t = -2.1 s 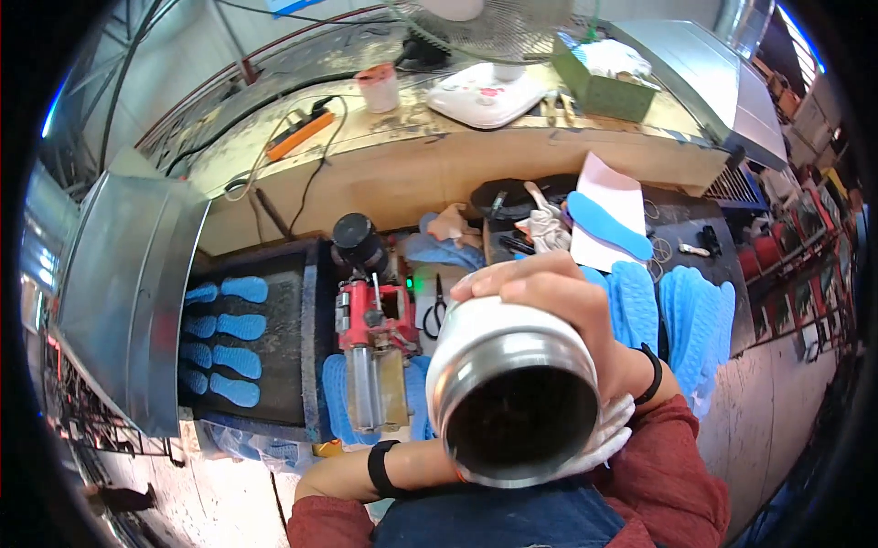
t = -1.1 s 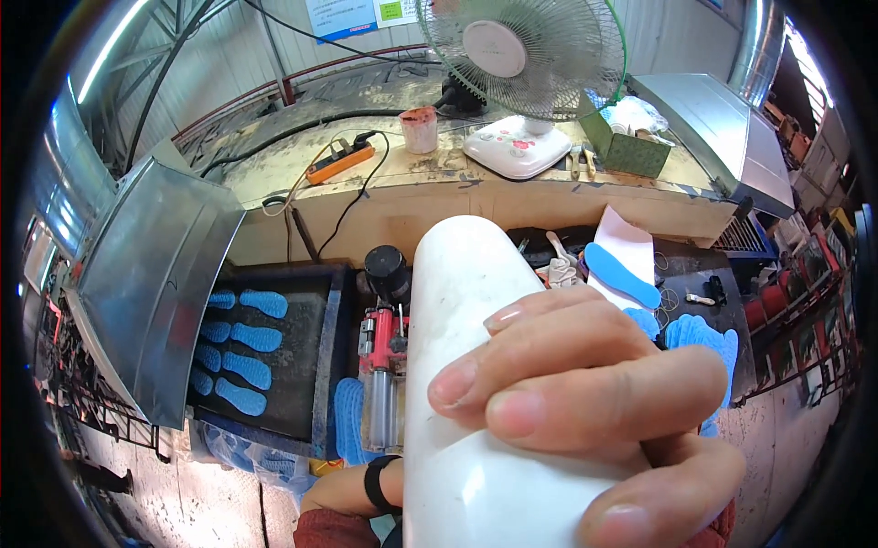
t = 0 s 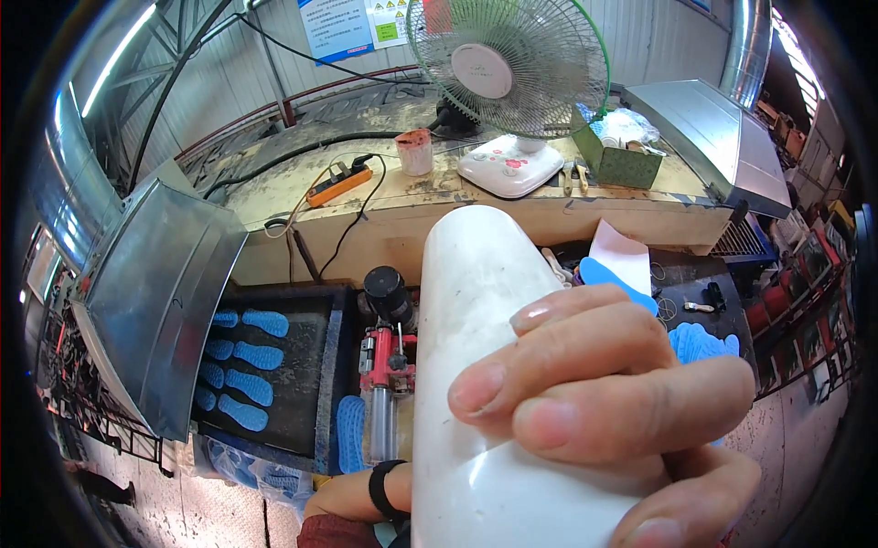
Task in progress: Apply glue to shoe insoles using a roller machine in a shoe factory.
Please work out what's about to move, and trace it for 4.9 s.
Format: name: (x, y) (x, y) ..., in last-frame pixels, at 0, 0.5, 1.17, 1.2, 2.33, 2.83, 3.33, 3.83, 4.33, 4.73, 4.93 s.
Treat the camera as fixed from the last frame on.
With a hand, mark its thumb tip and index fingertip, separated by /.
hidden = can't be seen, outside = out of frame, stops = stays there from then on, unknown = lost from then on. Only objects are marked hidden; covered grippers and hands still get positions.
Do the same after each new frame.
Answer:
white thermos bottle: hidden hidden (573, 401) (579, 399) (691, 256) (685, 247) (682, 259) stops
left hand: (552, 444)/(579, 428) (550, 450)/(573, 435) (567, 483)/(587, 467) (572, 483)/(591, 468) (414, 407)/(416, 382) (384, 420)/(387, 389) (289, 431)/(293, 425) (318, 427)/(313, 418) (321, 422)/(318, 414) stops

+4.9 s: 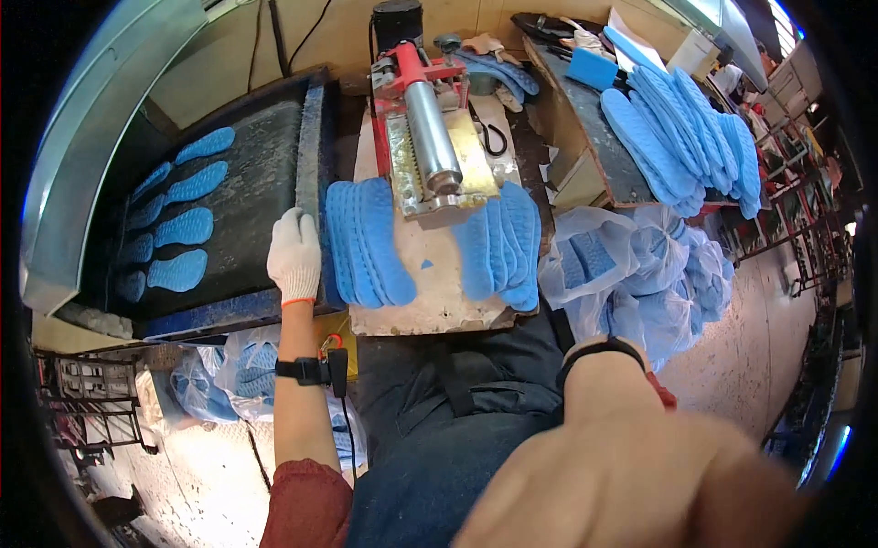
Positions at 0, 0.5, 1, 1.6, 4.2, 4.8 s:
blue foam insole: hidden hidden (491, 228) (473, 98) (238, 238) (238, 238)
blue foam insole: hidden hidden hidden hidden (438, 184) (296, 190)
left hand: (303, 217)/(298, 209) (303, 222)/(296, 214) (304, 225)/(299, 221) (310, 190)/(305, 150) (387, 185)/(385, 168) (234, 184)/(262, 166)
right hand: (581, 545)/(521, 538) (482, 255)/(484, 241) (489, 219)/(489, 203) (534, 152)/(510, 122) (510, 227)/(520, 200) (501, 246)/(504, 217)

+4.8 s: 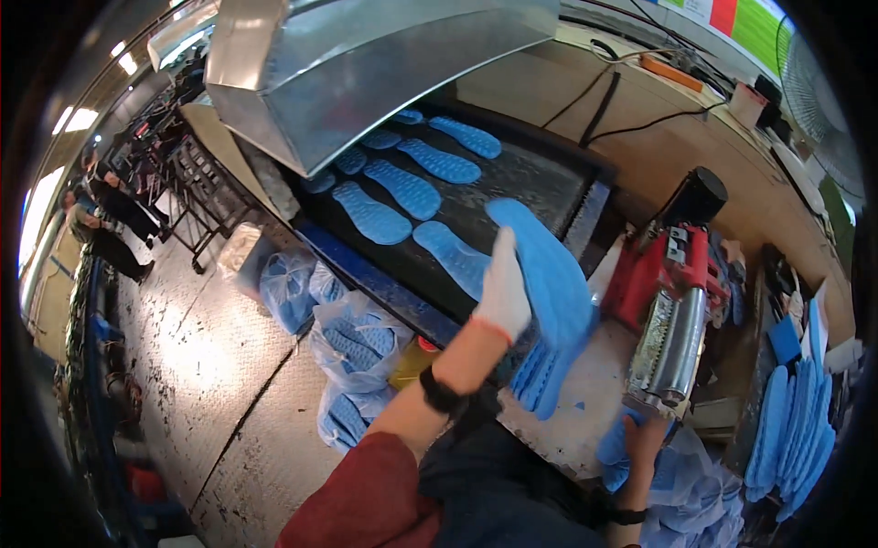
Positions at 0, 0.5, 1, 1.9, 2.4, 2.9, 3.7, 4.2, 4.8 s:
blue foam insole: (543, 271) (498, 235) (486, 225) stops
blue foam insole: hidden hidden (693, 358) (574, 399) (543, 195) (524, 201) stops
blue foam insole: hidden hidden hidden hidden hidden hidden (664, 345) (574, 375) (543, 174)
left hand: (511, 229)/(540, 233) (474, 213)/(456, 201) (597, 322)/(602, 276) (576, 343)/(600, 356) (508, 167)/(531, 164) (500, 182)/(501, 159) (631, 293)/(635, 271) (572, 310)/(596, 332) (543, 142)/(542, 152)
right hand: (626, 424)/(646, 405) (628, 417)/(645, 401) (715, 398)/(725, 368) (583, 383)/(598, 366) (551, 373)/(588, 356) (603, 414)/(611, 400) (701, 414)/(718, 400) (619, 420)/(634, 403) (615, 433)/(631, 416)

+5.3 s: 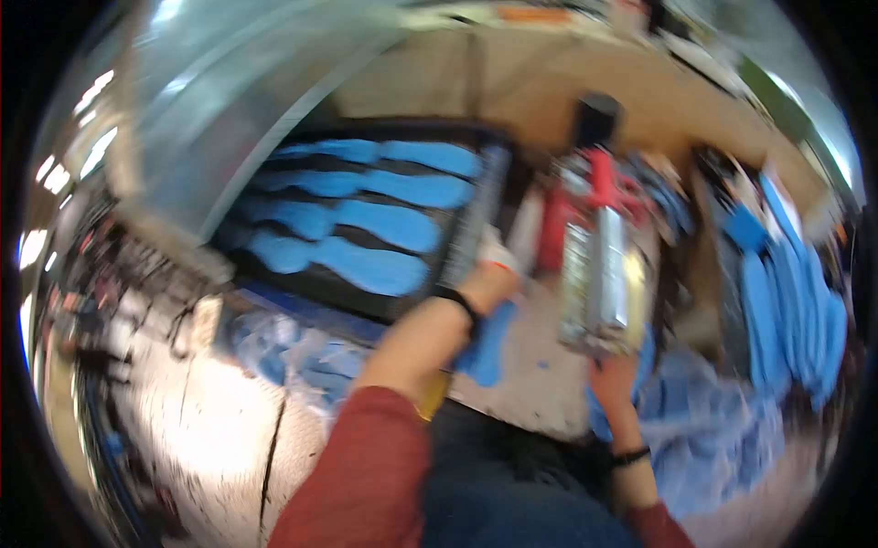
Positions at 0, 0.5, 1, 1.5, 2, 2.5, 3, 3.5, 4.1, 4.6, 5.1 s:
left hand: (518, 297)/(509, 259) (556, 295)/(543, 259) (573, 326)/(569, 292) (546, 317)/(559, 314) (534, 318)/(527, 314) (535, 318)/(540, 311) (536, 330)/(531, 310) stops
right hand: (591, 361)/(601, 352) (630, 351)/(663, 332) (613, 370)/(650, 340) (604, 355)/(625, 330) (580, 338)/(610, 322) (571, 338)/(604, 312) (571, 339)/(607, 315) unknown

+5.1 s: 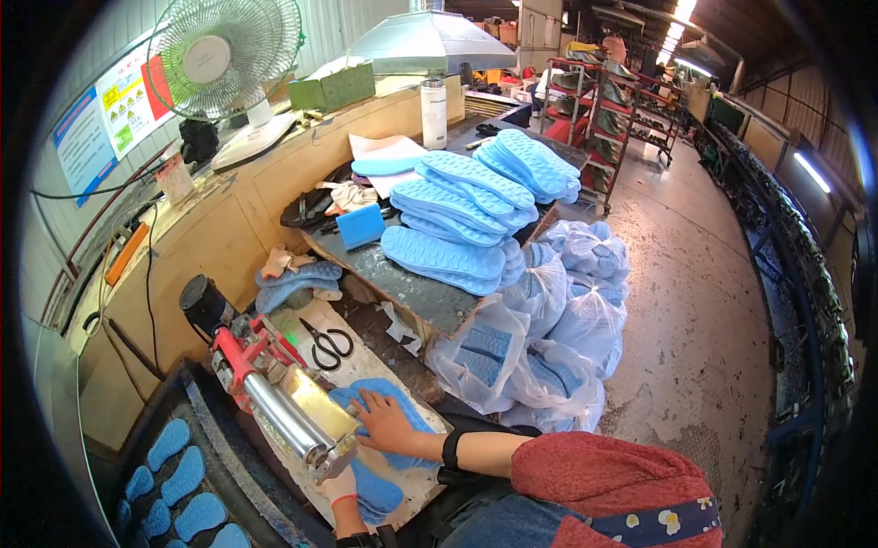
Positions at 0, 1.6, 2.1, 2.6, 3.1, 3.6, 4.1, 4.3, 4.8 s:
blue foam insole: hidden hidden hidden hidden hidden (326, 486) (282, 458) (273, 428) (283, 472)
left hand: (351, 452)/(333, 453) (352, 452)/(335, 454) (343, 439)/(314, 437) (341, 444)/(307, 439) (341, 444)/(304, 436) (308, 468)/(283, 466) (276, 453)/(251, 435) (273, 437)/(264, 418) (287, 482)/(277, 451)
right hand: (360, 437)/(353, 400) (360, 439)/(353, 402) (376, 425)/(363, 401) (372, 428)/(359, 401) (374, 425)/(362, 400) (388, 402)/(389, 391) (381, 418)/(381, 415) stops

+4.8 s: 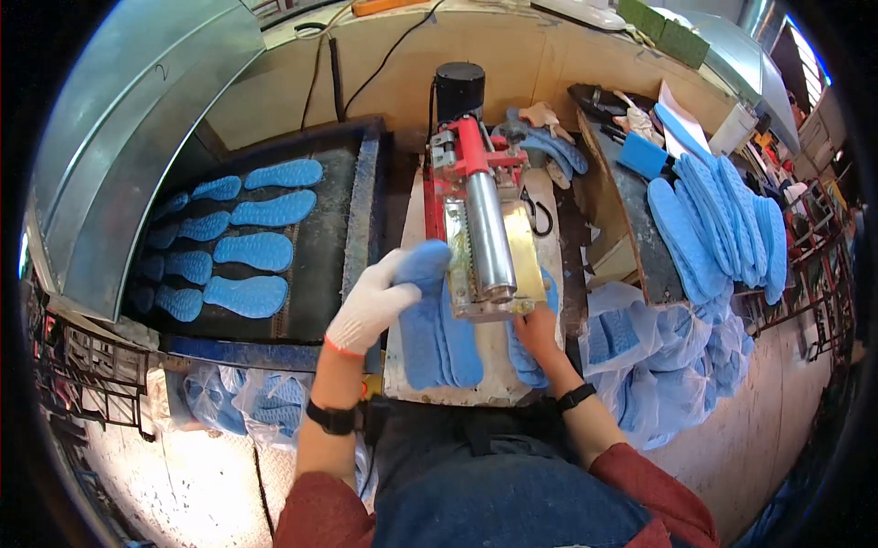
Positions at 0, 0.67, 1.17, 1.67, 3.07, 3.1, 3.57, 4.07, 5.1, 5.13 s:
blue foam insole: (423, 281) (428, 239) (399, 258) (400, 259) (426, 248) (415, 250) (394, 333) (435, 345) (592, 294) (602, 283)
left hand: (418, 292)/(435, 258) (423, 251)/(418, 234) (404, 269)/(406, 257) (403, 278)/(404, 263) (410, 253)/(416, 239) (399, 252)/(410, 238) (354, 297)/(368, 277) (404, 326)/(403, 295) (345, 326)/(360, 305) (328, 332)/(347, 311)
right hand: (513, 308)/(518, 303) (516, 314)/(518, 310) (502, 308)/(505, 301) (513, 312)/(515, 306) (509, 309)/(515, 307) (509, 309)/(514, 308) (487, 328)/(478, 329) (462, 330)/(433, 318) (589, 369)/(578, 303) (594, 351)/(586, 284)

